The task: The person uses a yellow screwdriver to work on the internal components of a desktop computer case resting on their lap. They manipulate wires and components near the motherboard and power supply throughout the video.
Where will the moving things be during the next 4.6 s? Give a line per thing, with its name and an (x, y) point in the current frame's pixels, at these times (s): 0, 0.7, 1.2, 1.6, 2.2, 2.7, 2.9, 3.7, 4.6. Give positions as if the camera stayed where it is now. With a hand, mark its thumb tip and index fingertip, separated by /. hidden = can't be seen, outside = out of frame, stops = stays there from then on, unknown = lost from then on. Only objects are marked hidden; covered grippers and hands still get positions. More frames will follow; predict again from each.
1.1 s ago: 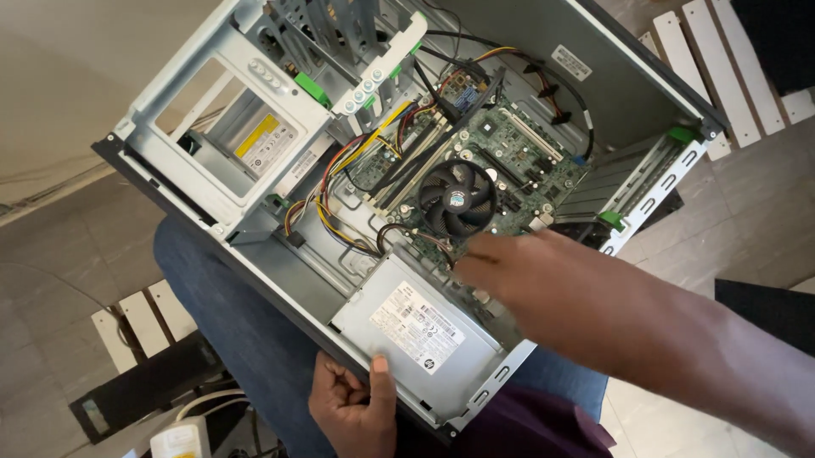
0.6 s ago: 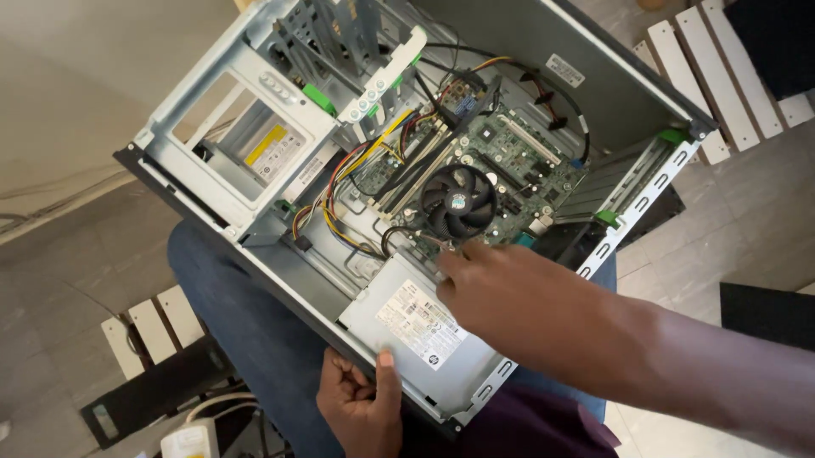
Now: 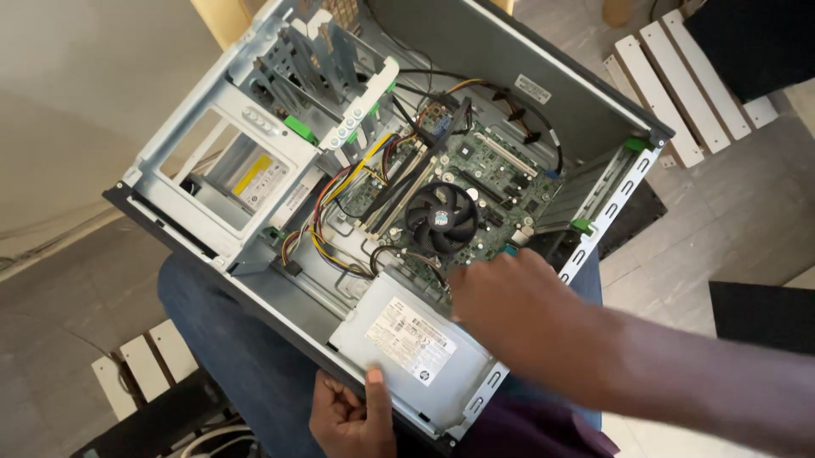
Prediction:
left hand: (371, 369)/(359, 407) (369, 371)/(362, 403) (372, 371)/(363, 411) (367, 372)/(363, 397) (371, 371)/(363, 384) (371, 372)/(358, 415) (372, 372)/(356, 410) (371, 374)/(369, 389) (369, 378)/(361, 386)
right hand: (459, 311)/(470, 294) (492, 295)/(460, 298) (464, 307)/(454, 294) (466, 321)/(475, 316) (484, 318)/(470, 317) (505, 337)/(477, 331) (511, 306)/(492, 307) (466, 307)/(447, 313) (493, 317)/(482, 326)

